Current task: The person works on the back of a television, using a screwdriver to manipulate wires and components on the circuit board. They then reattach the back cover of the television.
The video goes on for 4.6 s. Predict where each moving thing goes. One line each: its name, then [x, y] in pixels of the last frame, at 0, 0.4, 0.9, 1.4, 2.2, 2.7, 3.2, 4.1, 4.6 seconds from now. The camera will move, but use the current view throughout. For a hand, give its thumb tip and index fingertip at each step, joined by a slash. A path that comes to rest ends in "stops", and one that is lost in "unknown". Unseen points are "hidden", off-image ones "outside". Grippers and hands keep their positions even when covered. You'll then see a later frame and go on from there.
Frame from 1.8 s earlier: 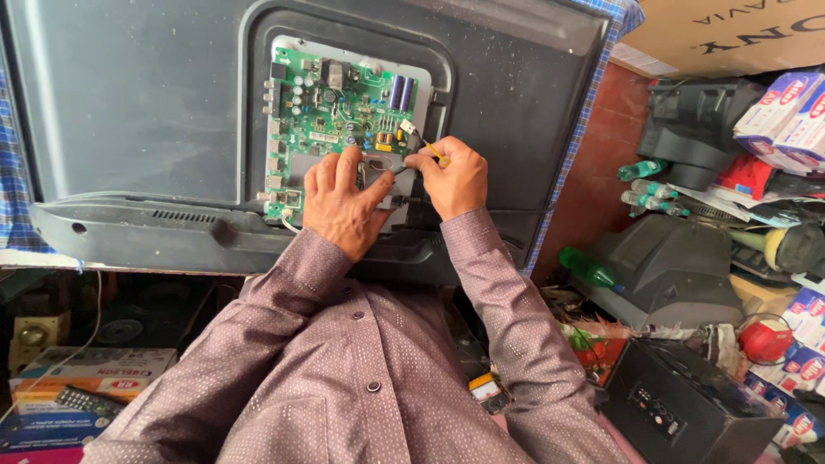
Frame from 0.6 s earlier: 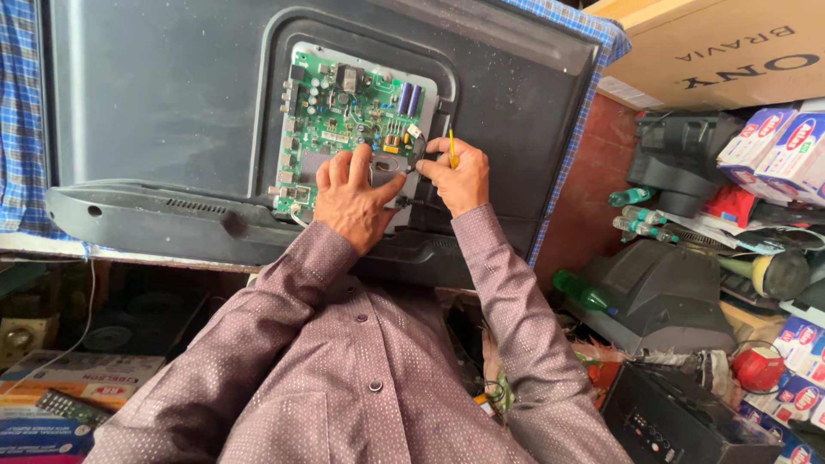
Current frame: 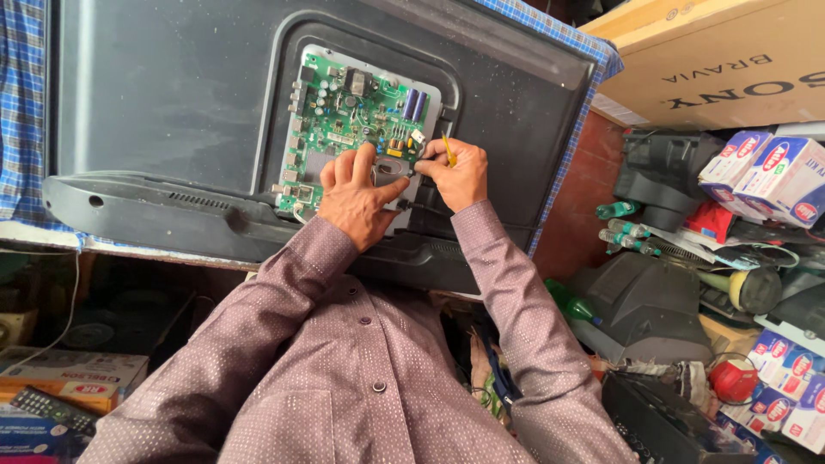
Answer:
small yellow screwdriver: [449, 152] [454, 133] [460, 137] [443, 216] [413, 214] [411, 213] [431, 156] [454, 200] [436, 218]
left hand: [391, 218]/[407, 181] [389, 216]/[406, 179] [394, 216]/[405, 178] [393, 218]/[398, 179] [391, 198]/[384, 188] [388, 196]/[384, 189] [390, 195]/[384, 190] [390, 193]/[387, 185] [269, 235]/[240, 215]
right hand: [420, 162]/[425, 156] [418, 160]/[432, 144] [433, 152]/[435, 139] [423, 224]/[430, 207] [403, 221]/[409, 203] [405, 229]/[407, 203] [409, 163]/[421, 150] [430, 197]/[440, 185] [433, 220]/[427, 213]

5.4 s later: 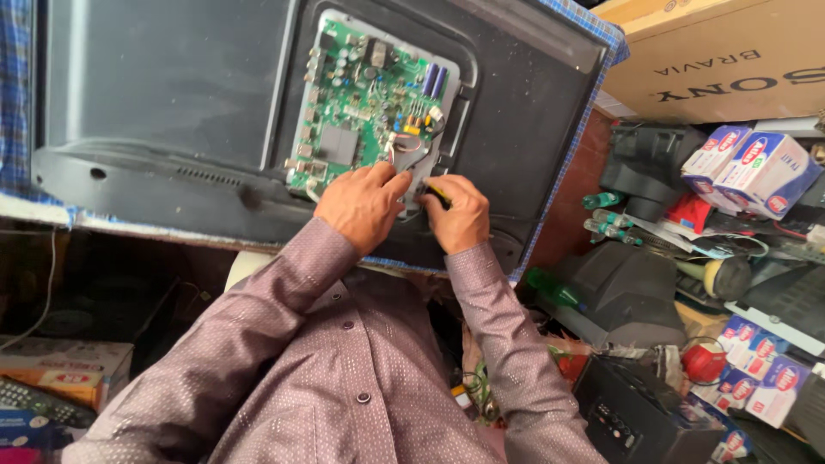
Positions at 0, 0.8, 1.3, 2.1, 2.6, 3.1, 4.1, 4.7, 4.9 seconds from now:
small yellow screwdriver: [437, 195] [421, 202] [427, 195] [504, 234] [523, 247] [472, 262] [421, 189] [463, 170] [471, 175]
small grey metal bracket: [414, 195] [414, 195] [414, 195] [414, 195] [414, 195] [414, 195] [403, 182] [438, 165] [441, 170]
black power cord with white connector: [423, 156] [416, 160] [411, 164] [417, 154] [417, 154] [417, 154] [415, 150] [405, 155] [406, 155]
left hand: [401, 208]/[405, 182] [401, 203]/[403, 179] [401, 206]/[401, 182] [397, 197]/[396, 182] [397, 196]/[398, 175] [390, 193]/[400, 173] [403, 176]/[396, 177] [394, 187]/[389, 176] [395, 187]/[390, 180]
right hand: [423, 194]/[429, 178] [418, 198]/[419, 180] [415, 204]/[423, 179] [496, 226]/[498, 226] [510, 239]/[515, 239] [456, 250]/[464, 246] [409, 194]/[418, 182] [448, 165]/[434, 178] [453, 174]/[441, 181]

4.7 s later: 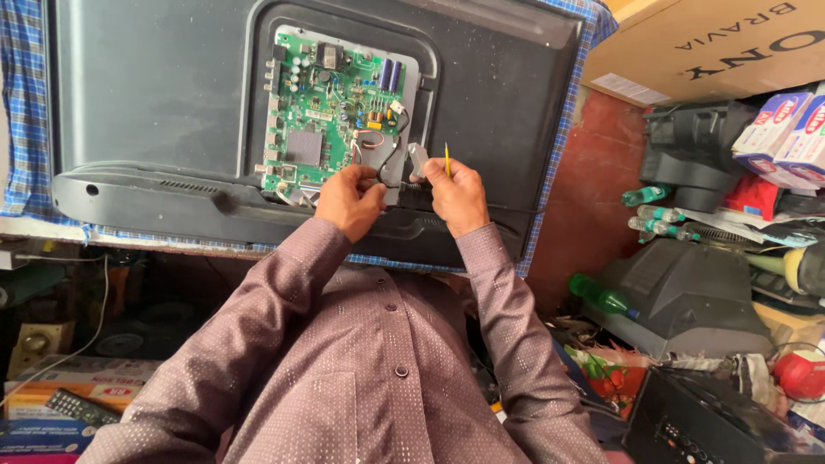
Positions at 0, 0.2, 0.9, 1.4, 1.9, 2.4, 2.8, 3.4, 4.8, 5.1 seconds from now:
small yellow screwdriver: [447, 162] [453, 165] [481, 183] [471, 149] [421, 132] [423, 97] [432, 97] [437, 102] [428, 103] [427, 103]
small grey metal bracket: [418, 160] [419, 163] [446, 175] [442, 140] [438, 140] stops
black power cord with white connector: [389, 156] [391, 155] [394, 155] [393, 152] [398, 145] [404, 142] [409, 141] [406, 135] stops
left hand: [381, 188]/[378, 179] [382, 188]/[379, 182] [390, 182]/[386, 179] [394, 190]/[384, 158] [390, 187]/[390, 155] [401, 171]/[398, 170] [409, 168]/[403, 169] [401, 154]/[397, 161] [382, 162]/[381, 166] [387, 167]/[385, 167]
right hand: [429, 159]/[419, 175] [432, 167]/[424, 176] [451, 187]/[451, 179] [445, 155]/[466, 132] [413, 129]/[418, 122] [401, 122]/[412, 115] [402, 122]/[414, 118] [405, 117]/[416, 116] [400, 115]/[415, 113] [400, 114]/[412, 108]

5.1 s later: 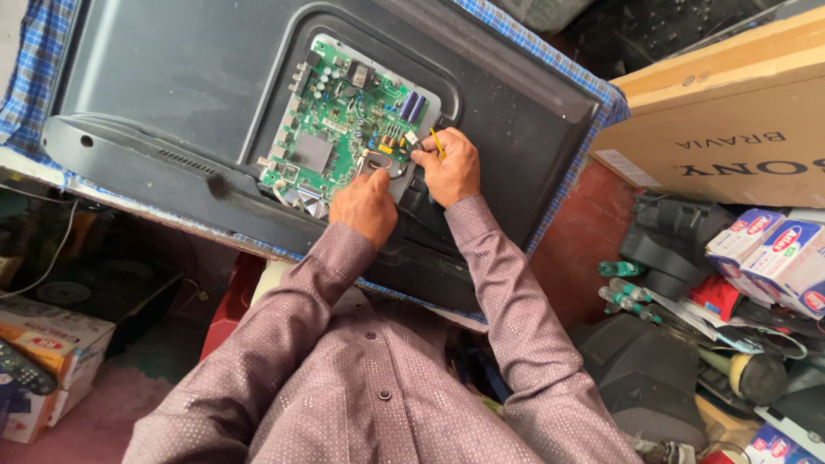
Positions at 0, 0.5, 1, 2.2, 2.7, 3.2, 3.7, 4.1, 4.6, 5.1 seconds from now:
small yellow screwdriver: [437, 143] [432, 137] hidden [438, 216] [442, 223] [428, 229] [425, 229] stops
small grey metal bracket: [433, 182] [433, 182] [433, 182] [402, 198] [391, 207] [378, 208] [380, 209] [373, 209] [375, 209] [382, 209]
black power cord with white connector: [404, 164] [412, 160] hidden [413, 165] [402, 172] [397, 177] stops
left hand: [384, 190]/[383, 190] [391, 197]/[395, 185] [393, 179]/[395, 159] [399, 186]/[397, 183] [388, 205]/[385, 191] [373, 214]/[367, 197] [376, 218]/[374, 202] [371, 212]/[368, 199] [373, 217]/[375, 205] [376, 214]/[378, 198]
right hand: [409, 146]/[422, 144] [411, 142]/[422, 134] [409, 176]/[418, 169] [417, 212]/[426, 195] [414, 225]/[430, 206] [413, 223]/[418, 211] [406, 226]/[412, 216] [405, 227]/[411, 216] [405, 228]/[407, 216] [403, 233]/[402, 218]

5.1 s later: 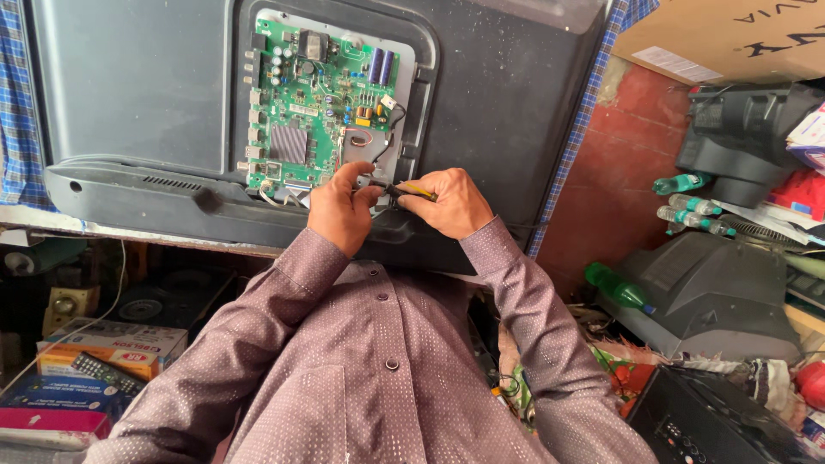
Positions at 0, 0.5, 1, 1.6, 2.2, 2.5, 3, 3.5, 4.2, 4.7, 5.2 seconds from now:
small yellow screwdriver: [419, 192] [416, 186] [418, 185] [413, 176] [413, 172] [397, 190] [402, 184] [416, 188] [395, 183] [391, 178] [400, 186]
right hand: [404, 202]/[401, 187] [402, 200]/[400, 189] [402, 201]/[399, 188] [395, 192]/[396, 186] [389, 186]/[408, 176] [391, 193]/[393, 175] [394, 184]/[394, 174] [400, 197]/[404, 175] [389, 188]/[387, 175] [389, 180]/[392, 175] [387, 188]/[397, 171]

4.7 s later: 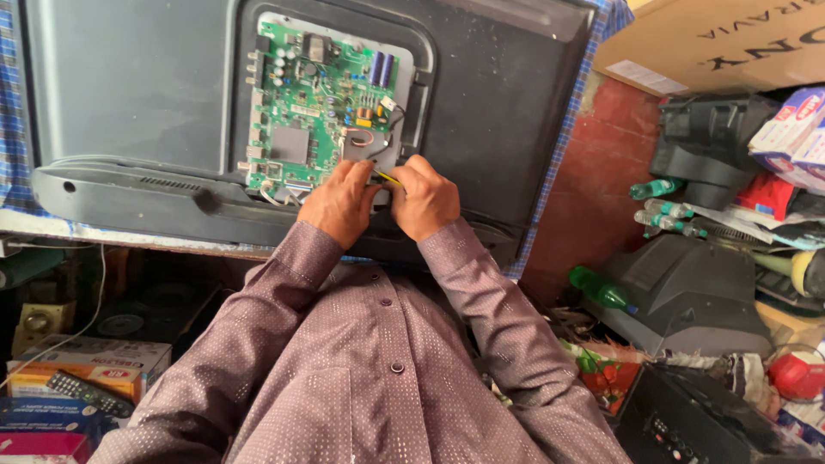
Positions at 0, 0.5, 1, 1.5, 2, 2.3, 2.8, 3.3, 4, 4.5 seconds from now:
small yellow screwdriver: [389, 179] [399, 187] [401, 185] [389, 186] [417, 169] [422, 116] [417, 117] [424, 108] stops
black power cord with white connector: [383, 147] [383, 147] [386, 145] [386, 146] [386, 147] [387, 144] [394, 140] [397, 135] stops
left hand: [379, 189]/[369, 169] [373, 193]/[368, 166] [374, 192]/[370, 164] [369, 190]/[363, 166] [364, 190]/[369, 177] [364, 192]/[366, 156] [372, 187]/[377, 153] [392, 160]/[375, 150] [390, 148]/[386, 149] [392, 152]/[389, 139]
right hand: [387, 181]/[391, 176] [386, 189]/[395, 172] [387, 193]/[392, 172] [382, 190]/[385, 172] [405, 163]/[405, 148] [402, 123]/[411, 110] [400, 117]/[412, 115] [401, 113]/[412, 112] [399, 99]/[410, 96] [399, 104]/[412, 104]

